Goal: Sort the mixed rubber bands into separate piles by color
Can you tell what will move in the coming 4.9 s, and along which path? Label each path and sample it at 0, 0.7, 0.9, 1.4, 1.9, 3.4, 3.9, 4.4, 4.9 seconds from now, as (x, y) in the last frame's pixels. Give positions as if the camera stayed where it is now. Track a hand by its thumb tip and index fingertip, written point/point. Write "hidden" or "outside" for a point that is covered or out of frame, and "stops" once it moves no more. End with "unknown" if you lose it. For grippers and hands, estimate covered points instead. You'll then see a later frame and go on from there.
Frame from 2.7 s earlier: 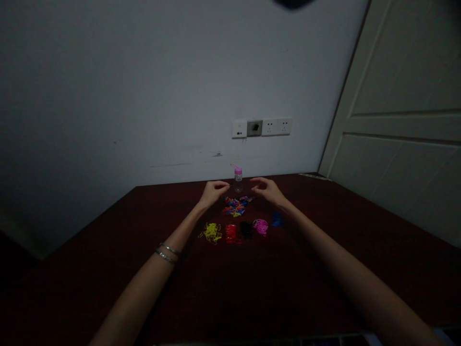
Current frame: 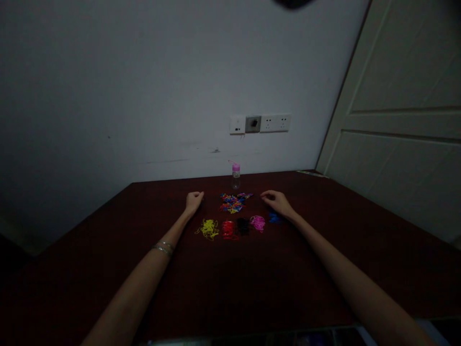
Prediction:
red rubber band: hidden hidden hidden (245, 199) (253, 173) (248, 176) (232, 213) (228, 221) hidden
left hand: (203, 193)/(201, 200) (204, 195)/(202, 203) (204, 195)/(201, 203) (203, 195)/(201, 203) (203, 195)/(201, 203) (247, 175)/(248, 176) (230, 209)/(230, 210) (229, 220)/(223, 218) (212, 194)/(210, 199)
right hand: (264, 198)/(261, 197) (245, 206)/(245, 207) (245, 205)/(245, 207) (246, 200)/(245, 201) (256, 176)/(254, 177) (251, 178)/(248, 179) (262, 182)/(261, 182) (260, 186)/(259, 186) (244, 207)/(240, 207)

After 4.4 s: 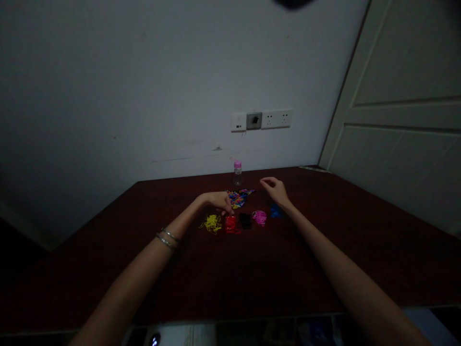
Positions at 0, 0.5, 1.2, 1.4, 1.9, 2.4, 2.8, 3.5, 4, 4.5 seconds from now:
blue rubber band: hidden hidden hidden hidden (246, 198) (255, 178) (257, 177) (275, 204) hidden hidden
left hand: (232, 214)/(226, 213) (215, 191)/(213, 196) (213, 191)/(212, 196) (213, 191)/(212, 196) (213, 190)/(212, 196) (212, 190)/(211, 196) (212, 190)/(211, 196) (212, 191)/(212, 197) (216, 195)/(216, 193) (223, 195)/(223, 194)
right hand: (262, 182)/(261, 182) (247, 203)/(242, 202) (245, 203)/(244, 204) (246, 203)/(244, 204) (247, 197)/(245, 198) (257, 178)/(256, 177) (258, 176)/(259, 175) (279, 203)/(278, 204) (280, 197)/(280, 200) (281, 198)/(281, 200)

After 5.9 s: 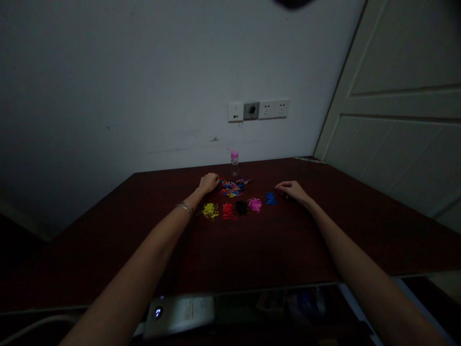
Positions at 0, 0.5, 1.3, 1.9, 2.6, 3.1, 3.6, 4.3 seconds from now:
red rubber band: (220, 181) (216, 159) (223, 164) (229, 198) (224, 212) hidden hidden hidden
left hand: (219, 180)/(219, 181) (214, 162)/(215, 162) (222, 168)/(224, 168) (227, 196)/(229, 195) (225, 212)/(223, 213) (227, 199)/(225, 201) (218, 186)/(217, 189) (219, 186)/(219, 188)
right hand: (276, 188)/(276, 190) (275, 188)/(275, 190) (276, 188)/(275, 190) (276, 188)/(275, 190) (276, 189)/(275, 190) (266, 188)/(265, 190) (244, 219)/(237, 218) (243, 221)/(235, 221)

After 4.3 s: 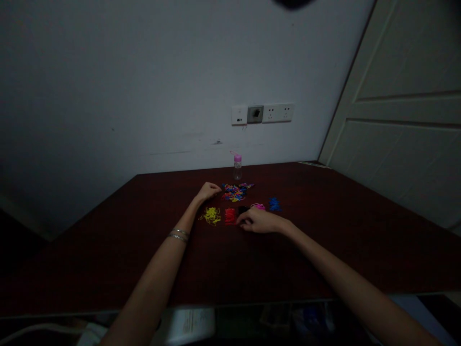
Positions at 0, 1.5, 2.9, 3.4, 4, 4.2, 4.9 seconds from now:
left hand: (222, 190)/(222, 192) (224, 201)/(220, 201) (225, 201)/(226, 202) (225, 206)/(225, 206) (216, 189)/(215, 192) stops
right hand: (245, 227)/(237, 227) (236, 228)/(233, 224) (256, 199)/(254, 201) (255, 201)/(254, 203) (255, 203)/(253, 204) (257, 201)/(253, 200) (248, 197)/(243, 196)

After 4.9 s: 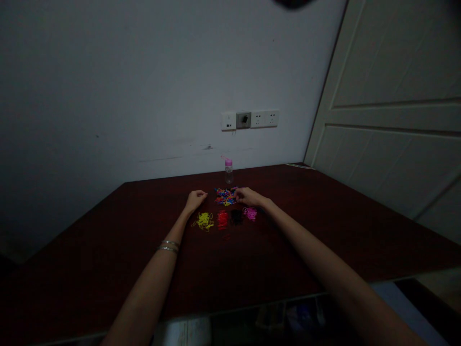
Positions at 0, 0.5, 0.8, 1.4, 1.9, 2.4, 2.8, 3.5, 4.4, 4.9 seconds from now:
pink rubber band: (236, 195) (238, 195) (243, 183) (248, 194) (254, 207) hidden hidden hidden hidden hidden
pink rubber band: hidden hidden hidden hidden hidden hidden hidden (215, 201) (212, 176) (238, 196)
left hand: (208, 194)/(207, 197) (207, 194)/(207, 197) (207, 194)/(207, 197) (207, 194)/(206, 197) (206, 194)/(206, 197) (206, 194)/(206, 198) (209, 199)/(209, 200) (214, 202)/(214, 203) (213, 179)/(209, 182) (237, 198)/(236, 200)
right hand: (240, 200)/(235, 200) (242, 199)/(238, 197) (245, 185)/(250, 182) (251, 195)/(254, 190) (255, 208)/(254, 206) (273, 191)/(271, 190) (277, 194)/(274, 193) stops

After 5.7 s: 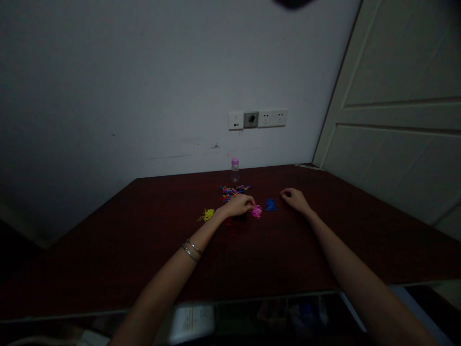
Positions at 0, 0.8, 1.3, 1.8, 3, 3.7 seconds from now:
blue rubber band: hidden hidden hidden hidden (235, 195) (245, 173)
left hand: (252, 207)/(254, 208) (204, 189)/(205, 191) (206, 193)/(207, 194) stops
right hand: (283, 195)/(280, 194) (283, 195)/(280, 194) (284, 195)/(280, 194) (260, 195)/(257, 194) (239, 198)/(237, 198) (245, 174)/(246, 175)

